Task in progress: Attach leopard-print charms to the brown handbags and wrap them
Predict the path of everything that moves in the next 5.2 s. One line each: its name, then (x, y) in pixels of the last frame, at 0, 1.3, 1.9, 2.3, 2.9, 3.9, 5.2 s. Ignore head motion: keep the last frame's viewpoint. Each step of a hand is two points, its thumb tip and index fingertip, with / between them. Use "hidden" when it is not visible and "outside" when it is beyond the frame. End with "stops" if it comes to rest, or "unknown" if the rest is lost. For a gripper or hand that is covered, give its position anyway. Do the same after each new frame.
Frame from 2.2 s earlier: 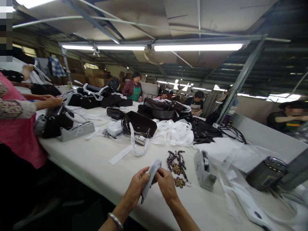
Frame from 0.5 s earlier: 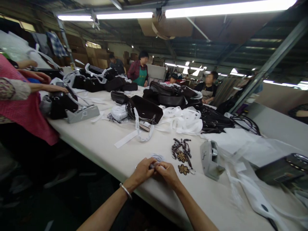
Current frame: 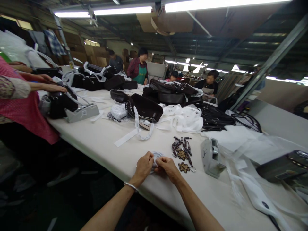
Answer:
left hand: (151, 158)/(153, 159) (152, 159)/(153, 160) (151, 162)/(154, 161) (157, 163)/(159, 163) (155, 165)/(160, 163) (155, 166)/(161, 164) (153, 166)/(152, 156)
right hand: (156, 160)/(158, 163) (155, 160)/(156, 162) (153, 157)/(155, 160) (158, 151)/(157, 152) (157, 153)/(155, 157) (158, 159)/(158, 161) (158, 169)/(157, 165)

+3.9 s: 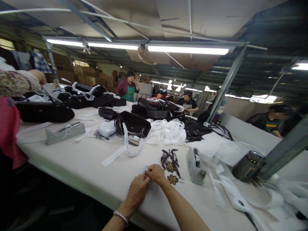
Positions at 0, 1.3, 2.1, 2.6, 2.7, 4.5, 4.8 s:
coiled strap in white wrapping: (146, 171) (146, 177) (184, 147) stops
long white wrapping sleeve: hidden hidden (158, 134) (150, 149) (148, 151) (120, 224) outside
left hand: (145, 182)/(152, 179) (143, 181)/(142, 171) (133, 169)/(133, 163) (133, 169)/(135, 166) (133, 169)/(135, 166) unknown
right hand: (148, 173)/(148, 176) (149, 185)/(148, 180) (160, 143)/(156, 139) (154, 150)/(153, 152) (152, 154)/(151, 156) outside/(179, 222) outside

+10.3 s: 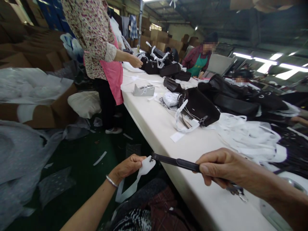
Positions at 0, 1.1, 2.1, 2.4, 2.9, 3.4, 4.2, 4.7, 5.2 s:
long white wrapping sleeve: (140, 173) (164, 180) (180, 174) (180, 170) (172, 185) (182, 173) (180, 165) (187, 166) (199, 168)
dark leather bag strap: (193, 167) (187, 177) (197, 169) (200, 171) (193, 179) (203, 171) (200, 161) (219, 148) (278, 112)
left hand: (142, 164)/(148, 169) (163, 186)/(166, 186) (180, 177)/(181, 179) (180, 173)/(182, 171) (182, 184)/(185, 189) (184, 184)/(188, 181) (187, 164)/(183, 170) unknown
right hand: (197, 167)/(204, 183) (188, 175)/(190, 180) (196, 175)/(197, 177) (205, 173)/(204, 177) (201, 183)/(202, 187) (211, 175)/(208, 177) (213, 154)/(221, 159) outside unknown

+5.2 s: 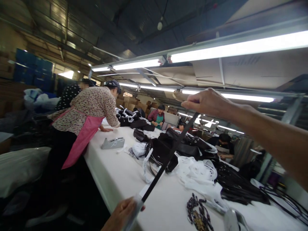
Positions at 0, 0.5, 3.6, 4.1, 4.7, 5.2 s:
long white wrapping sleeve: (149, 202) (151, 188) (209, 217) (204, 213) (198, 208) outside
dark leather bag strap: (169, 157) (152, 185) (209, 217) (204, 213) (198, 208) outside
right hand: (182, 105)/(192, 111) (152, 132)/(151, 132) (208, 229)/(203, 226) unknown

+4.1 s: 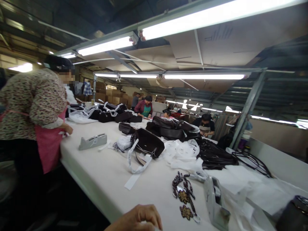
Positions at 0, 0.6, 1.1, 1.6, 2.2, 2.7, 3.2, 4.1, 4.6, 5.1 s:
long white wrapping sleeve: (178, 192) (173, 189) (160, 221) (173, 173) (163, 197) (156, 225) outside (155, 227) (159, 220) (165, 224)
dark leather bag strap: (178, 192) (173, 189) (160, 221) (173, 173) (163, 197) (156, 225) outside (161, 229) (163, 221) (166, 224)
left hand: (158, 227)/outside outside (150, 199)/(147, 213) (168, 228)/(167, 214) outside/(155, 228) (150, 226)/(147, 229) (151, 222)/(149, 223) (152, 223)/(150, 225) (155, 214)/(151, 220) (161, 223)/(162, 213)

